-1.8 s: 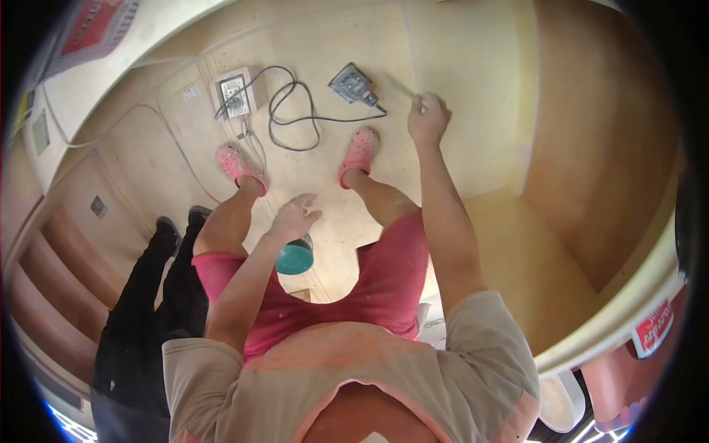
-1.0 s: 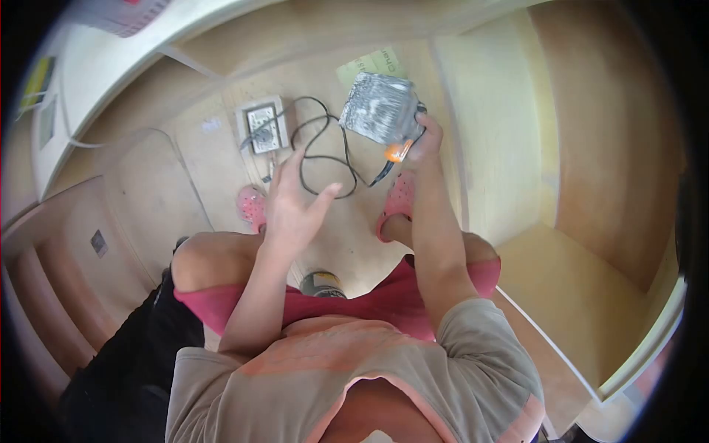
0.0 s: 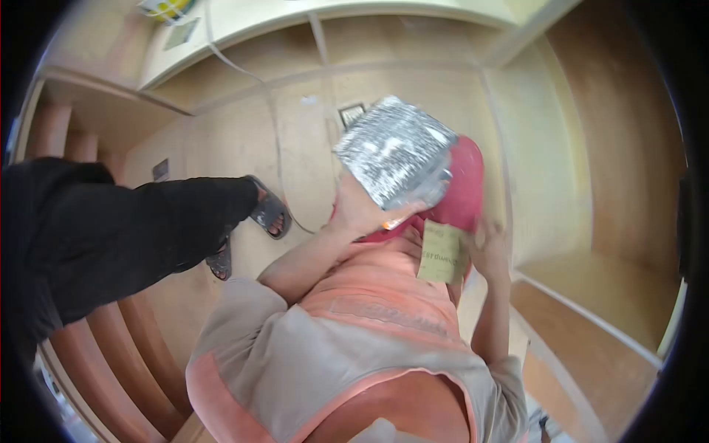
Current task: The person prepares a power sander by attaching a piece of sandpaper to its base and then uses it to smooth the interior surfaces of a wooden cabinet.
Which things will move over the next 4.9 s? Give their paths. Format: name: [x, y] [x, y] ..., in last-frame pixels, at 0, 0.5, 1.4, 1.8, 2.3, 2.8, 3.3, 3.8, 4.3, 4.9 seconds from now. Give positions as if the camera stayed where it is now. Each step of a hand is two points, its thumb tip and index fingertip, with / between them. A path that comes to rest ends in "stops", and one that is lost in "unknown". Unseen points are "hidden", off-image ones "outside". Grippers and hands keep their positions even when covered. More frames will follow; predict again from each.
grey and orange corded power sander: [399, 158] [434, 204] [432, 206] [435, 208] [416, 236] [461, 255] [420, 226] [426, 225] [423, 221] [404, 208]
fresh black sandpaper with green backing: [442, 253] [435, 275] stops
worn white-streaked sandpaper: [393, 147] [438, 185] [439, 182] [440, 190] [418, 217] [478, 237] [431, 206] [432, 205] [436, 199] [516, 221]
left hand: [419, 211]/[395, 157] [416, 213]/[403, 171] [419, 204]/[400, 195] [419, 204]/[403, 171] [407, 255]/[424, 185] [452, 245]/[489, 204] [399, 223]/[398, 204] [406, 238]/[402, 206] [406, 234]/[394, 221] [403, 225]/[402, 186]
right hand: [467, 240]/[482, 214] [445, 218]/[457, 198] [437, 214]/[456, 214] [432, 230]/[453, 207] [447, 230]/[463, 201] [471, 266]/[479, 238] [420, 248]/[445, 225] [424, 245]/[452, 223] [422, 246]/[442, 247] [531, 240]/[521, 237]

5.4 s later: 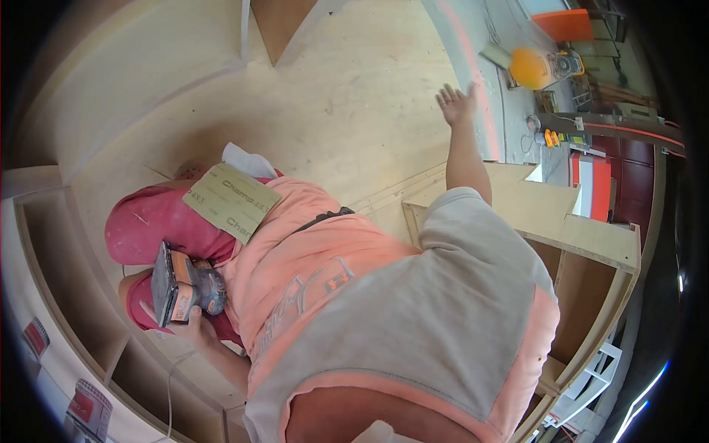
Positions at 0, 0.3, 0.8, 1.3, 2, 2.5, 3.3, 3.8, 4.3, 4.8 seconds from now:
grey and orange corded power sander: [186, 286] [203, 285] [222, 295] [178, 308] [179, 307] [179, 307] [184, 292] [184, 288] stops
fresh black sandpaper with green backing: [232, 202] [232, 202] [220, 198] [132, 306] [111, 279] [106, 286] [118, 275] [119, 288] stops
left hand: [195, 306]/[150, 297] [226, 299]/[163, 291] [232, 325]/[179, 300] [174, 324]/[125, 314] [153, 311]/[135, 310] [139, 312]/[140, 313] [152, 315]/[150, 315] [160, 323]/[160, 321] stops
right hand: [469, 83]/[453, 89] [251, 156]/[252, 144] [246, 212]/[221, 168] [108, 260]/[90, 282] [135, 262]/[108, 240] [132, 267]/[118, 259] [147, 262]/[136, 256] [142, 267]/[139, 259] [146, 269]/[147, 259] [161, 255]/[152, 252]

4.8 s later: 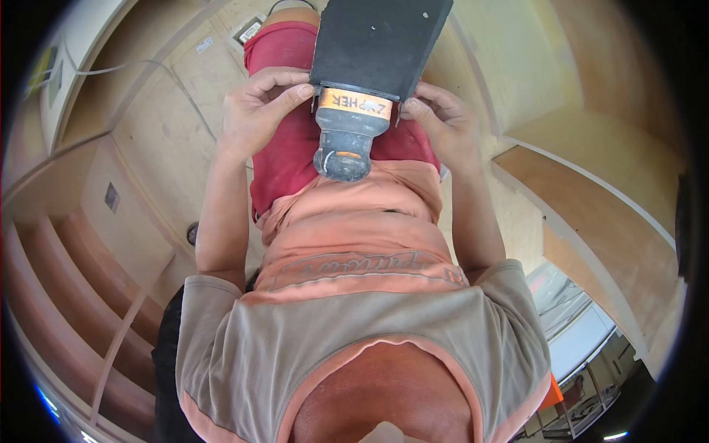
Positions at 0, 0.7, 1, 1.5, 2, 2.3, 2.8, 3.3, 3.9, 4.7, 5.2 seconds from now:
grey and orange corded power sander: [351, 124] [352, 119] [353, 116] [362, 94] [366, 107] [393, 157] [342, 145] [347, 159] [326, 164] stops
fresh black sandpaper with green backing: [377, 42] [373, 38] [372, 35] [377, 11] outside [455, 70] [356, 109] [356, 130] [314, 132] [326, 118] [321, 110]
left hand: [306, 90]/[309, 75] [312, 100]/[321, 67] [312, 96]/[324, 67] [360, 150]/[308, 88] [297, 130]/[367, 116] [336, 160]/[385, 154] [352, 137]/[327, 43] [374, 140]/[317, 84] [321, 176]/[317, 121] [311, 140]/[314, 124] [315, 133]/[310, 113]
right hand: [408, 106]/[404, 89] [398, 114]/[398, 90] [394, 111]/[398, 87] [404, 93]/[405, 83] [443, 38]/[375, 19] [452, 103]/[453, 69] [375, 148]/[375, 105] [390, 151]/[379, 114] [351, 149]/[331, 125] [348, 129]/[340, 110] [339, 116]/[330, 96]

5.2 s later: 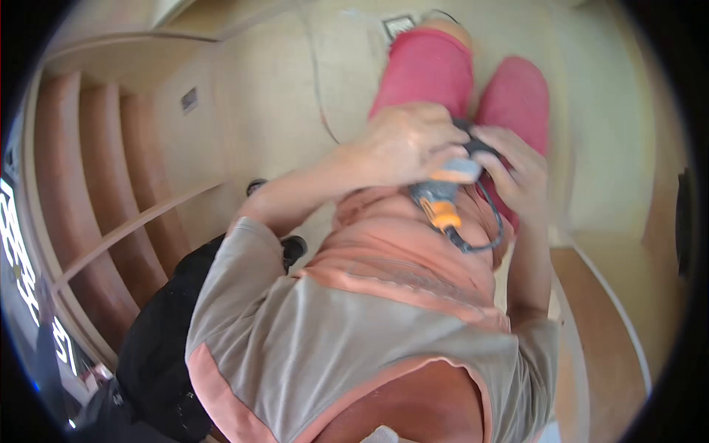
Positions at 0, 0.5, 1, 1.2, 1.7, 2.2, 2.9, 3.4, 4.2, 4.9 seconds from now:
grey and orange corded power sander: [446, 179] [450, 176] [451, 181] [449, 186] [451, 185] [452, 185] [458, 186] [457, 184] [459, 188] [454, 190]
fresh black sandpaper with green backing: [470, 137] [464, 137] [455, 137] [453, 142] [462, 147] [463, 144] [473, 144] [473, 146] [475, 146] [466, 155]
left hand: [457, 153]/[461, 135] [444, 147]/[454, 135] [432, 153]/[446, 145] [428, 159]/[441, 153] [438, 182]/[449, 162] [451, 158]/[454, 155] [468, 159]/[468, 152] [455, 166]/[469, 161] [462, 164]/[471, 154] [434, 183]/[454, 160]
right hand: [479, 150]/[481, 130] [471, 157]/[474, 135] [467, 156]/[467, 145] [466, 164]/[465, 150] [481, 167]/[480, 153] [481, 160]/[476, 145] [486, 156]/[481, 142] [490, 162]/[482, 150] [487, 168]/[480, 153] [478, 193]/[477, 161]

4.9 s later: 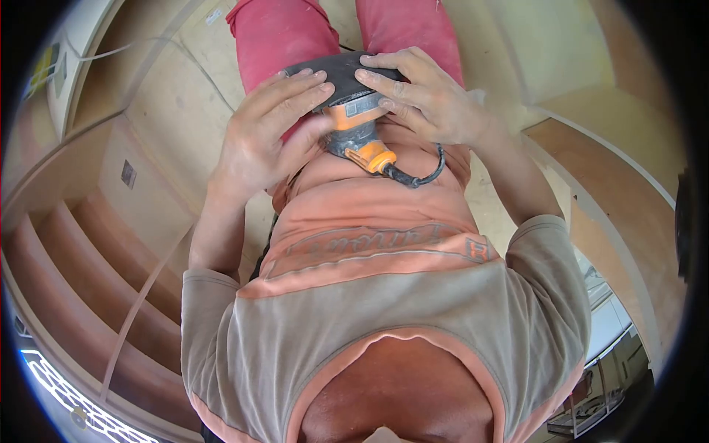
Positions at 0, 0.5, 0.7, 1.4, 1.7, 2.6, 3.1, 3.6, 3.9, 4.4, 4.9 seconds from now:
grey and orange corded power sander: [352, 117] [359, 110] [354, 111] [355, 111] [345, 114] [346, 125] [455, 82] [576, 23] [591, 18] outside outside
fresh black sandpaper with green backing: [343, 75] [360, 70] [353, 71] [356, 76] [335, 70] [333, 82] [436, 22] outside outside outside outside
left hand: [325, 124]/[327, 88] [332, 73]/[346, 57] [322, 76]/[337, 61] [332, 119]/[342, 77] [314, 124]/[319, 93] [344, 127]/[348, 44] unknown
right hand: [389, 107]/[358, 74] [392, 110]/[366, 60] [384, 109]/[361, 64] [402, 107]/[358, 73] [380, 92]/[336, 85] [366, 103]/[329, 93] [438, 128]/[450, 20] unknown

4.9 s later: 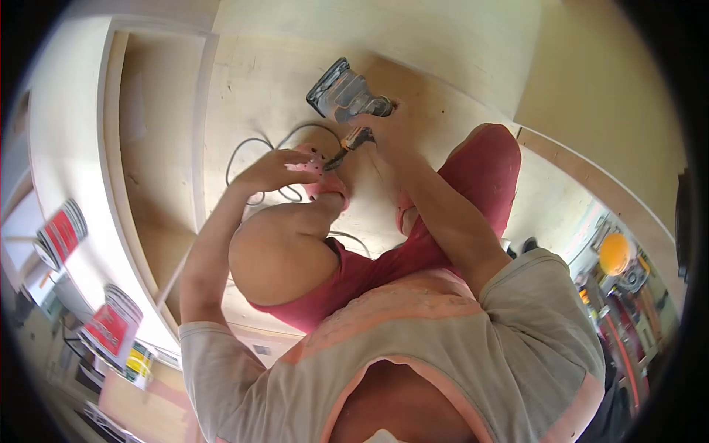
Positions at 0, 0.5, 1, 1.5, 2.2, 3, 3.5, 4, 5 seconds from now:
grey and orange corded power sander: [348, 96] [356, 87] [388, 84] [453, 106] [470, 116] [471, 116] [486, 126] [478, 122] [469, 113]
fresh black sandpaper with green backing: [325, 81] [346, 67] [389, 64] [460, 93] [477, 103] [478, 103] [492, 114] [484, 110] [472, 102]
left hand: [312, 181]/[306, 159] [335, 135]/[333, 120] [302, 130]/[315, 99] [394, 203]/[394, 167] [401, 195]/[408, 154] [436, 244]/[452, 202] [437, 239]/[458, 201] [437, 244]/[461, 210] [432, 252]/[457, 229]
right hand: [355, 121]/[379, 101] [354, 106]/[376, 103] [376, 102]/[390, 95] [450, 121]/[448, 118] [464, 130]/[471, 132] [473, 131]/[465, 128] [487, 140]/[479, 140] [479, 135]/[471, 135] [453, 121]/[455, 125]

